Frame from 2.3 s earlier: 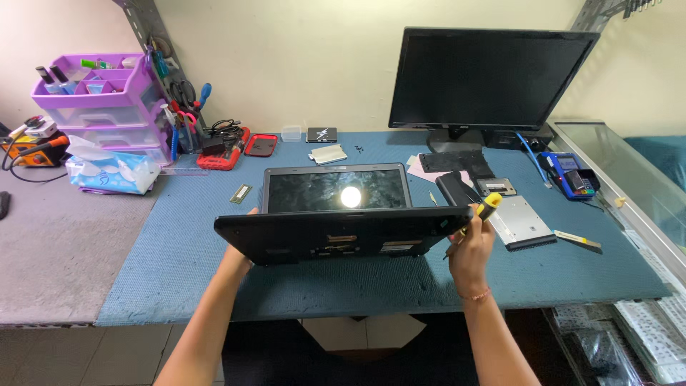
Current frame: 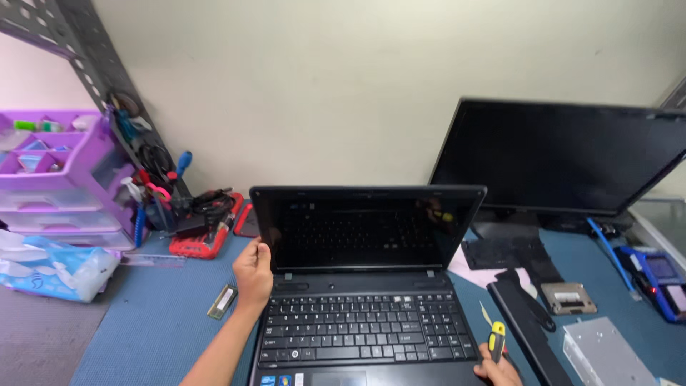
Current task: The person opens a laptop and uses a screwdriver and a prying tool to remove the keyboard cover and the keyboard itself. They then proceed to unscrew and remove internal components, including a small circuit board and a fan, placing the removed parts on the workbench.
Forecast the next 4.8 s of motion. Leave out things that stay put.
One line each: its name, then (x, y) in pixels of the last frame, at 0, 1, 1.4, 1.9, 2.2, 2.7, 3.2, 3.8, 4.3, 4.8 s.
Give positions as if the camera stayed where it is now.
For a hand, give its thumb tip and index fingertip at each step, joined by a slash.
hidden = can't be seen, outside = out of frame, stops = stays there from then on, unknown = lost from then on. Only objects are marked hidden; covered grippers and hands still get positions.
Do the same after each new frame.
black Toshiba laptop: (362, 284) (353, 293) (333, 293) (361, 287) (366, 278) (373, 281) (382, 279) (362, 281) (322, 284) (326, 281)
yellow and black screwdriver: (496, 342) (484, 337) (454, 328) (488, 283) (486, 270) (473, 298) (468, 300) hidden hidden (482, 308)
left hand: (264, 244)/(273, 238) (265, 240)/(274, 248) (263, 238)/(269, 254) (259, 244)/(268, 241) (259, 238)/(259, 248) (254, 239)/(254, 250) (258, 239)/(263, 235) (263, 243)/(270, 243) (283, 237)/(291, 235) (284, 237)/(292, 237)
right hand: (478, 363)/(479, 359) (456, 348)/(481, 368) (441, 347)/(474, 355) (472, 281)/(480, 287) (485, 271)/(475, 272) (470, 297)/(488, 308) (463, 301)/(471, 292) (450, 291)/(446, 282) (454, 290)/(448, 282) (400, 310)/(396, 305)

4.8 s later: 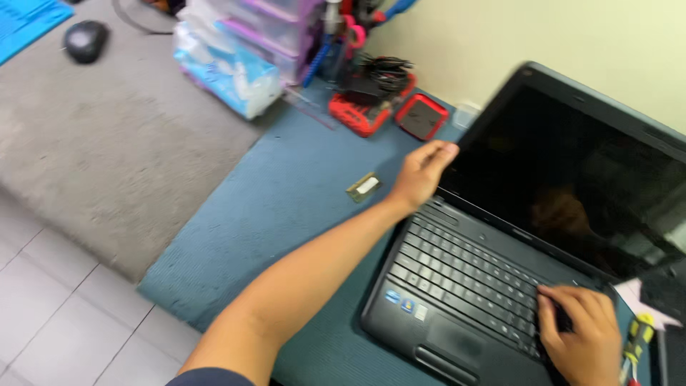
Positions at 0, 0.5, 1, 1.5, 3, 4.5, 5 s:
black Toshiba laptop: (520, 238) (529, 258) (529, 254) (535, 259) stops
metal tweezers: hidden hidden hidden hidden (326, 28) (627, 316) (652, 334)
left hand: (453, 150)/(459, 155) (406, 136)/(398, 149) (412, 136)/(397, 148) (356, 79)/(364, 77) (327, 79)/(298, 52) (492, 255)/(475, 251) (486, 250)/(468, 248)
right hand: (544, 297)/(543, 291) (560, 313)/(557, 307) (562, 317)/(561, 310) (412, 258)/(413, 224) outside (625, 314)/(626, 313) (644, 329)/(646, 326)

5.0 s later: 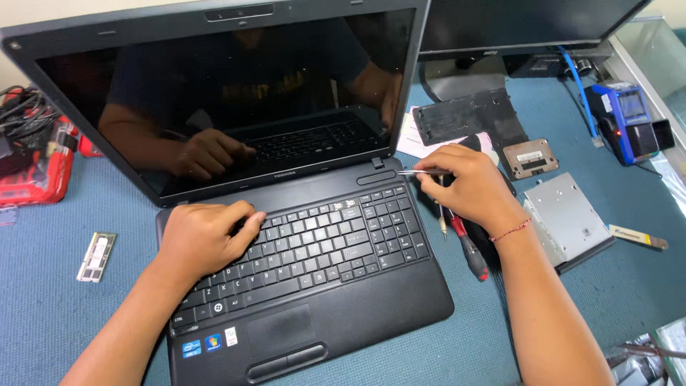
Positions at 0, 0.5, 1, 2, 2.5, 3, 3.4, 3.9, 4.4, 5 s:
metal tweezers: (424, 173) (426, 179) (425, 179) (425, 170) (434, 159) (437, 162) (441, 164) (456, 160) (451, 153) (451, 146)
left hand: (258, 213)/(246, 223) (260, 211)/(246, 223) (261, 211)/(248, 221) (259, 210)/(246, 221) (259, 209)/(245, 221) (259, 210)/(246, 220) (269, 215)/(253, 225) (386, 192)/(380, 174) (390, 194)/(384, 180) (389, 196)/(382, 184)
right hand: (417, 172)/(418, 169) (429, 185)/(419, 169) (429, 184)/(418, 167) (422, 174)/(413, 173) (413, 171)/(408, 176) (415, 175)/(404, 177) (411, 178)/(412, 181) (407, 177)/(410, 176) (406, 176)/(406, 175) (409, 171)/(406, 178)

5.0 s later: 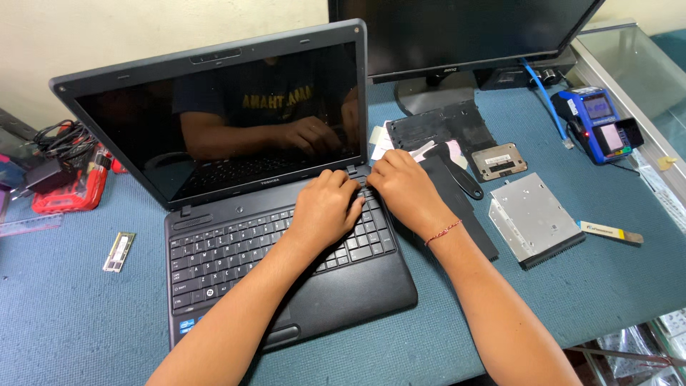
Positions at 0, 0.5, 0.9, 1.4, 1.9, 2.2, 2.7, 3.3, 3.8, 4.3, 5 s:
metal tweezers: (413, 154) (410, 158) (407, 159) (408, 160) (415, 165) (417, 163) (413, 161) (399, 154) (396, 157) (393, 164) (390, 182)
thin black keyboard cover strip: (268, 211) (268, 211) (268, 211) (268, 211) (268, 211) (268, 211) (268, 211) (268, 211) (268, 211) (266, 211) (327, 197)
left hand: (361, 200)/(356, 190) (360, 201)/(356, 191) (361, 196)/(354, 190) (355, 201)/(347, 194) (352, 201)/(343, 194) (351, 197)/(343, 192) (352, 198)/(345, 192) (354, 200)/(347, 192) (355, 199)/(347, 192) (355, 191)/(345, 188) (335, 207)/(325, 195)

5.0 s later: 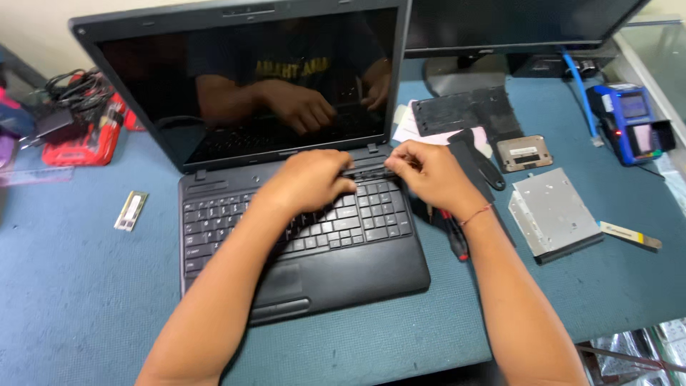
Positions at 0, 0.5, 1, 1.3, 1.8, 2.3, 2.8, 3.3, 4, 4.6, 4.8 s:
metal tweezers: (413, 163) (417, 155) (435, 147) (446, 143) (464, 135) (474, 128) (475, 127) (456, 130) stops
thin black keyboard cover strip: (348, 173) (300, 177) (301, 175) (300, 171) (310, 154) (317, 147) (319, 144) (308, 140) (312, 143) (306, 138) (306, 141)
left hand: (354, 184)/(344, 171) (260, 180)/(269, 175) (273, 190)/(264, 183) (270, 185)/(259, 176) (226, 156)/(224, 147) (243, 164)/(232, 148) (232, 157)/(223, 140) (208, 145)/(204, 142) (195, 141)/(192, 139) (201, 143)/(189, 136) (207, 145)/(186, 136)
right hand: (391, 163)/(393, 166) (391, 151)/(391, 158) (406, 148)/(407, 146) (424, 140)/(424, 136) (425, 144)/(422, 141) (439, 125)/(436, 130) (443, 119)/(438, 126) (430, 124)/(425, 129) (438, 120)/(434, 156) (428, 132)/(424, 141) (426, 138)/(423, 134)

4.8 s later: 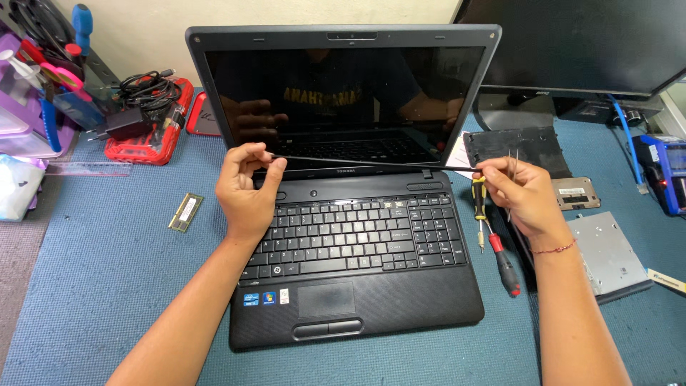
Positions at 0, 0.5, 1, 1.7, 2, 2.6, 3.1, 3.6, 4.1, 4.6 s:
metal tweezers: (512, 167) (518, 168) (586, 154) outside (663, 179) (592, 174) (524, 170) (500, 174) (474, 179) (446, 183)
thin black keyboard cover strip: (375, 163) (377, 163) (442, 169) (632, 185) (589, 252) (530, 288) stops
left hand: (280, 158)/(263, 147) (284, 161)/(263, 148) (307, 177)/(306, 172) (302, 181)/(304, 179) (304, 181)/(307, 181) (323, 206)/(328, 213) (275, 180)/(278, 181) (235, 170)/(230, 168) (238, 169)/(233, 168) (306, 203)/(309, 202)
right hand: (485, 170)/(481, 167) (482, 172)/(488, 158) (557, 144)/(557, 136) (681, 164)/(677, 152) (647, 158)/(644, 153) (578, 164)/(576, 170) (513, 166)/(512, 165) (474, 182)/(465, 172) (468, 181)/(459, 170) (447, 189)/(443, 175)

